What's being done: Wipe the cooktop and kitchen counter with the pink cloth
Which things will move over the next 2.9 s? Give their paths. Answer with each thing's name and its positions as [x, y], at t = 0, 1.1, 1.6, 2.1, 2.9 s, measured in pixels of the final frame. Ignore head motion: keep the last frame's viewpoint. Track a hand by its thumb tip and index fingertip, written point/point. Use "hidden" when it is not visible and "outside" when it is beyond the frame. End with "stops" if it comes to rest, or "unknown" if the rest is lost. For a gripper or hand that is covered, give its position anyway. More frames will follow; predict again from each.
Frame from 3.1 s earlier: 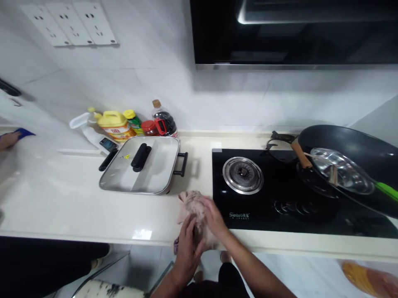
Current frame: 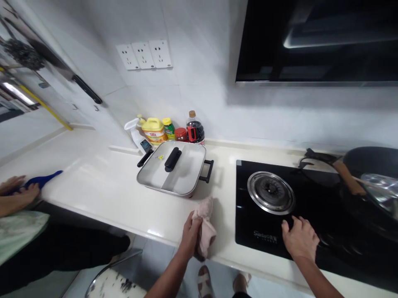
pink cloth: [205, 225] [214, 202] [231, 162] [231, 219] [232, 204]
left hand: [200, 218]/[203, 213] [213, 206]/[212, 194] [236, 168]/[235, 163] [234, 237]/[236, 229] [239, 199]/[241, 196]

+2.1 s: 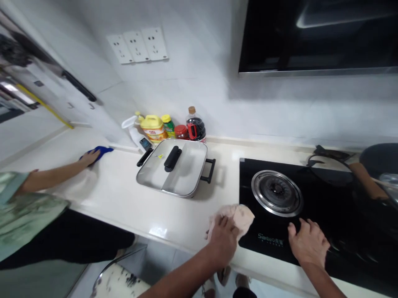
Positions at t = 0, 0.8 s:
pink cloth: [234, 220] [235, 205]
left hand: [237, 239]/[240, 231] [243, 200]/[245, 196]

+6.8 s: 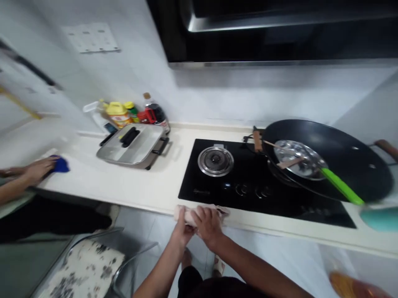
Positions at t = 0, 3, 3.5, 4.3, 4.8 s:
pink cloth: [198, 216] hidden [382, 238] outside [330, 233]
left hand: [184, 208]/[192, 211] [269, 216]/[274, 216] [271, 218]/[277, 218] stops

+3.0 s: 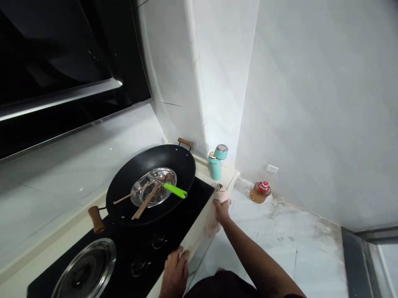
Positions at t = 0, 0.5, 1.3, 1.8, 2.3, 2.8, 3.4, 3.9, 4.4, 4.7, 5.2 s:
pink cloth: hidden [229, 184] [233, 179] [216, 214] [205, 200] [206, 204] [209, 203] [179, 256] [176, 269] [195, 241] [199, 243]
left hand: [183, 261]/[187, 252] [184, 261]/[188, 253] [184, 263]/[188, 253] [185, 262]/[188, 253] [184, 263]/[189, 254] [184, 264]/[189, 255] [186, 266]/[189, 254] outside/[174, 279] [194, 288]/[180, 263] [216, 253]/[202, 229] [211, 265]/[198, 239]

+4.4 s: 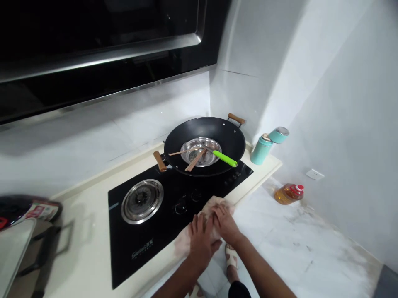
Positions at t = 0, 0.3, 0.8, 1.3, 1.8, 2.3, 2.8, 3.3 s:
pink cloth: [206, 219] [225, 205] [228, 207] [163, 270] outside [148, 241] [154, 233] [166, 193]
left hand: [219, 237]/[211, 216] [244, 220]/[233, 198] [239, 227]/[230, 204] [174, 292]/[167, 263] outside/[142, 292] [154, 259]/[154, 237] [173, 224]/[173, 211] [178, 184]/[175, 179]
right hand: [215, 216]/[209, 210] [235, 197]/[231, 192] [233, 200]/[231, 194] [170, 259]/[165, 247] outside/[144, 286] [174, 234]/[163, 225] [210, 204]/[211, 196] [210, 204]/[212, 196]

